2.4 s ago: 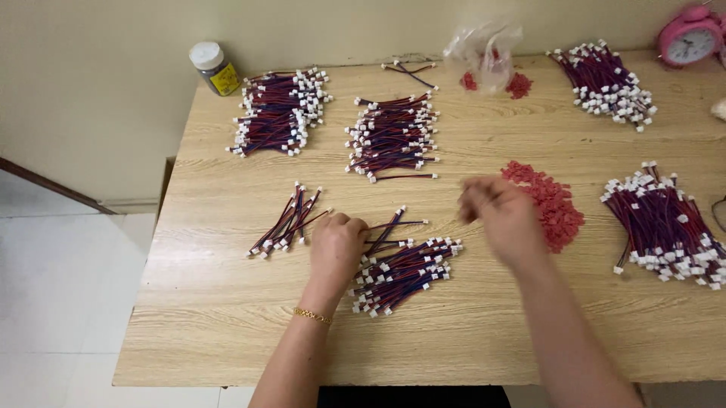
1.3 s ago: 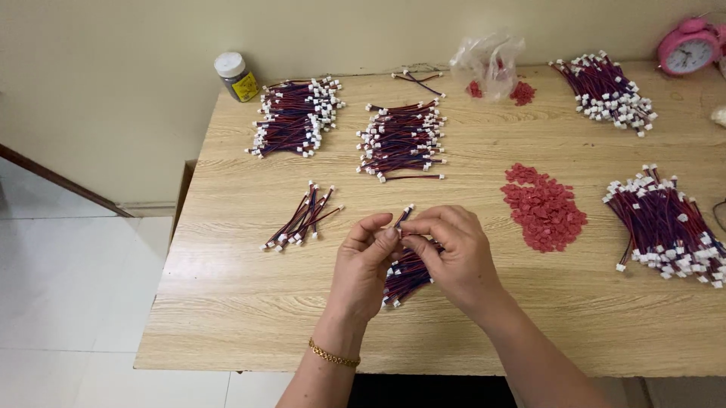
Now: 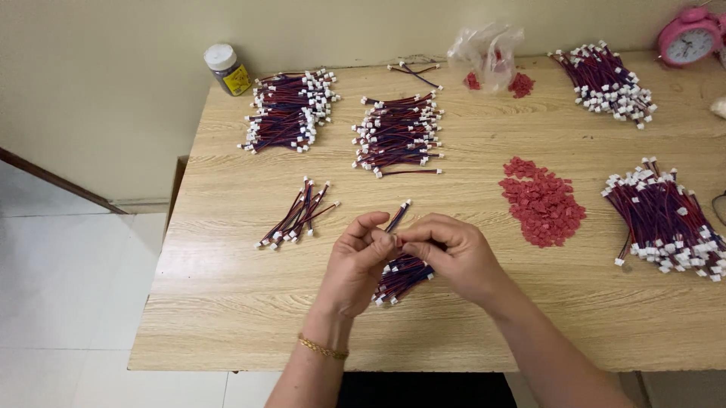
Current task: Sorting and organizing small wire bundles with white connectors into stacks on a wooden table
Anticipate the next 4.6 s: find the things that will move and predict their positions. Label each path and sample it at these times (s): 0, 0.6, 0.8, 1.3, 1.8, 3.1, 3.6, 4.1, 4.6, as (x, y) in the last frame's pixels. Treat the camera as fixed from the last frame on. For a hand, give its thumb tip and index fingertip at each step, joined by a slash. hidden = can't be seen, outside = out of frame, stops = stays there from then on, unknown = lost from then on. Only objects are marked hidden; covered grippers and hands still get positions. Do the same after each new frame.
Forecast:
red and blue wire with white connectors: (398, 240) (398, 249) (368, 210) (313, 214) hidden hidden hidden hidden hidden
red and blue wire with white connectors: hidden hidden (377, 232) (377, 232) (379, 235) (388, 229) (392, 239) (389, 243) (392, 246)
small red plastic clip: hidden hidden hidden hidden hidden (388, 226) (391, 238) stops
left hand: (390, 238)/(385, 219) (395, 250)/(396, 236) (342, 212)/(338, 198) (301, 230)/(303, 221) (355, 239)/(354, 235) (378, 230)/(369, 215) (382, 238)/(377, 226) stops
right hand: (402, 243)/(397, 238) (397, 250)/(399, 245) (464, 181)/(459, 168) (504, 159)/(506, 158) (508, 155)/(515, 154) (390, 236)/(389, 224) (389, 240)/(384, 234) (387, 242)/(381, 233) (393, 246)/(386, 237)

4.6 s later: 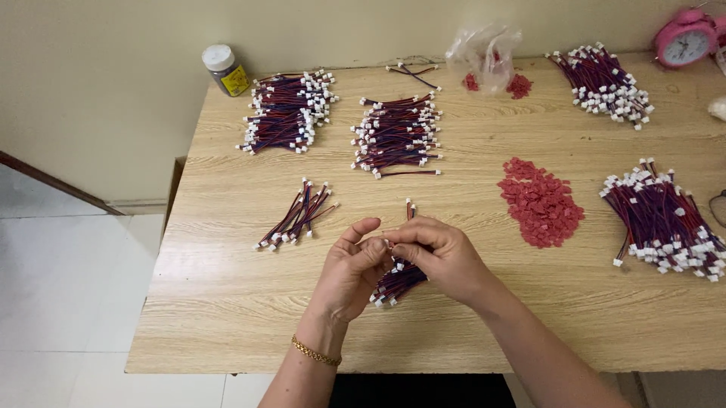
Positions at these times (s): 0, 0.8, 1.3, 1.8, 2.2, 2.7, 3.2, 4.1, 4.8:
red and blue wire with white connectors: (391, 246) (352, 206) hidden hidden hidden hidden hidden hidden hidden
red and blue wire with white connectors: (410, 212) (410, 212) (410, 212) (417, 205) (409, 215) (428, 203) (417, 218) (398, 211) (394, 215)
small red plastic clip: hidden hidden hidden hidden hidden hidden hidden (503, 166) (438, 195)
left hand: (381, 244)/(377, 226) (334, 216)/(326, 200) (372, 243)/(374, 240) (405, 250)/(398, 243) (403, 254)/(397, 244) (402, 241)/(400, 235) (382, 254)/(387, 242) (367, 247)/(371, 232) (378, 234)/(374, 222)
right hand: (393, 246)/(386, 237) (424, 209)/(420, 194) (529, 174)/(524, 168) (496, 160)/(504, 163) (502, 163)/(510, 160) (507, 156)/(515, 164) (517, 154)/(520, 157) (498, 163)/(505, 159) (443, 201)/(443, 186)

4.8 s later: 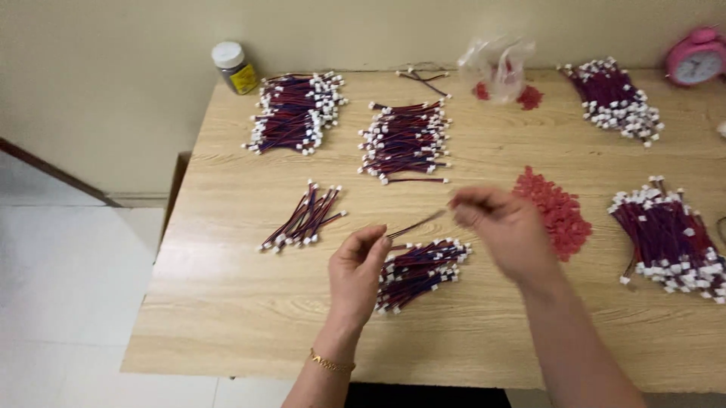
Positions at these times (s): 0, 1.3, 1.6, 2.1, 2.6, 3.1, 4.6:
red and blue wire with white connectors: (413, 226) (424, 255) (423, 255) (414, 259) (373, 187) hidden hidden
red and blue wire with white connectors: (382, 250) (382, 250) (382, 250) (382, 250) (382, 250) (379, 250) (410, 233)
small red plastic clip: (451, 204) (406, 257) (403, 255) hidden hidden hidden hidden
left hand: (387, 240)/(383, 228) (397, 255)/(390, 233) (399, 255)/(392, 234) (407, 275)/(406, 248) (350, 198)/(350, 188) (355, 267)/(350, 251) (391, 240)/(393, 226)
right hand: (456, 210)/(457, 196) (407, 265)/(408, 243) (402, 258)/(400, 250) (402, 270)/(401, 266) (472, 220)/(469, 209) (528, 203)/(530, 196) (423, 224)/(420, 221)

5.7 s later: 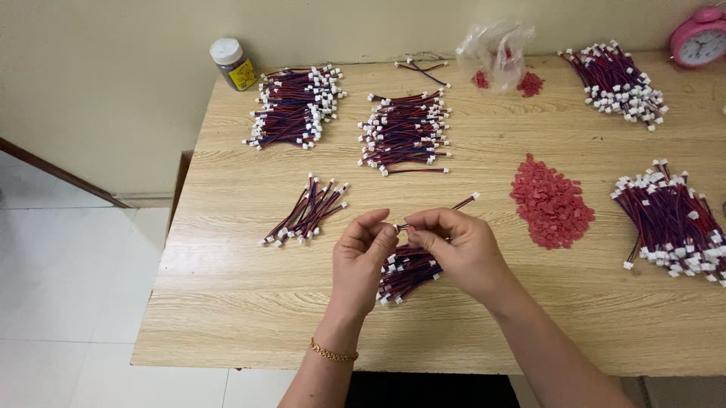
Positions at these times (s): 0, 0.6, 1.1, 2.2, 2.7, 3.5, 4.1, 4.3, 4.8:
red and blue wire with white connectors: (437, 216) (406, 240) (401, 238) (319, 213) (329, 209) hidden hidden hidden hidden
red and blue wire with white connectors: hidden hidden hidden hidden (412, 239) (415, 215) (427, 209) (425, 211) (418, 216)
small red plastic clip: (410, 228) (402, 241) (399, 236) hidden hidden hidden hidden hidden hidden
left hand: (394, 230)/(387, 212) (395, 241)/(386, 217) (392, 238)/(384, 215) (306, 223)/(306, 216) (401, 248)/(398, 243) (400, 230)/(393, 214) (396, 226)/(397, 216) stops
right hand: (409, 236)/(405, 222) (397, 246)/(397, 235) (395, 239)/(396, 232) (508, 183)/(517, 179) (514, 173)/(515, 171) (438, 207)/(432, 202) (435, 222)/(428, 214) (429, 225)/(420, 215) (428, 220)/(427, 212)

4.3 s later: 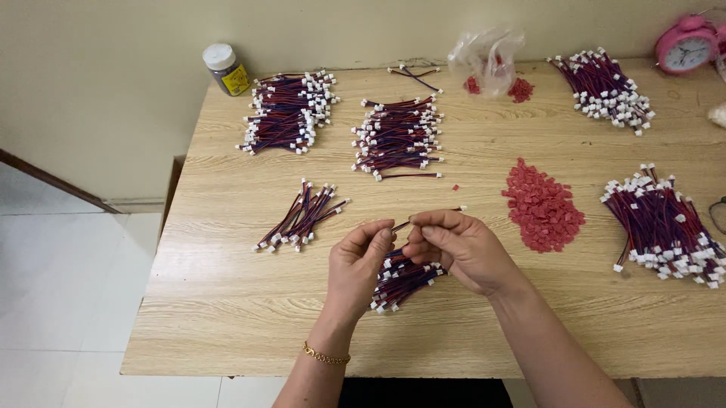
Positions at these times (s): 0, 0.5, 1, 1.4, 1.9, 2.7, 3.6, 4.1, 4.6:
red and blue wire with white connectors: (420, 218) (413, 222) (407, 227) (404, 233) (401, 244) (397, 258) (323, 215) stops
small red plastic clip: hidden hidden (408, 232) (407, 233) (399, 244) hidden hidden hidden hidden
left hand: (388, 233)/(392, 223) (386, 235)/(388, 225) (387, 236)/(388, 225) (391, 238)/(380, 217) (392, 245)/(382, 221) (395, 259)/(390, 225) (403, 235)/(407, 226) (399, 242)/(404, 235) (365, 240)/(370, 229)
right hand: (424, 231)/(414, 221) (423, 226)/(421, 218) (412, 234)/(411, 228) (404, 238)/(406, 227) (396, 248)/(395, 239) (393, 263)/(392, 258) (418, 224)/(419, 211) (406, 239)/(412, 220) (452, 204)/(454, 193)

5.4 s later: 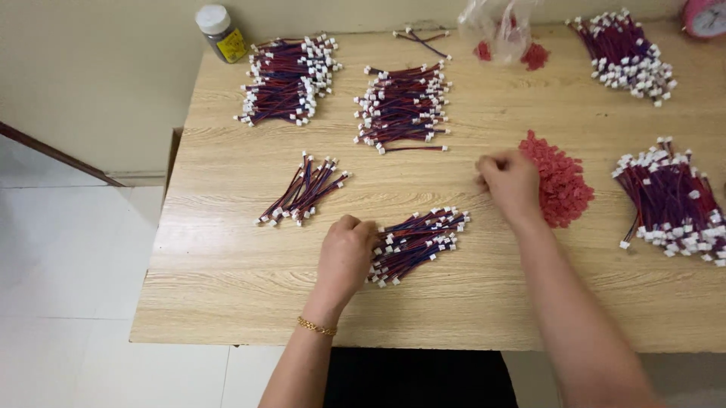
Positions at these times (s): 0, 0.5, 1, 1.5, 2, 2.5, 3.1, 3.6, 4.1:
red and blue wire with white connectors: (395, 228) (395, 230) (407, 174) (429, 210) (414, 212) (411, 225) (344, 189) (326, 186) (326, 186)
small red plastic clip: (473, 187) (481, 203) (449, 223) (414, 218) (417, 206) hidden hidden hidden hidden
left hand: (374, 237)/(375, 229) (365, 242)/(364, 237) (389, 215)/(379, 197) (398, 210)/(396, 195) (406, 211)/(398, 189) (411, 227)/(406, 190) (322, 204)/(324, 194) (373, 235)/(368, 223) (384, 239)/(385, 235)
right hand: (478, 165)/(479, 166) (484, 204)/(478, 200) (449, 225)/(455, 202) (410, 219)/(410, 209) (412, 215)/(409, 202) (412, 230)/(411, 221) (488, 168)/(494, 161) (509, 162)/(516, 158) (498, 176)/(502, 174)

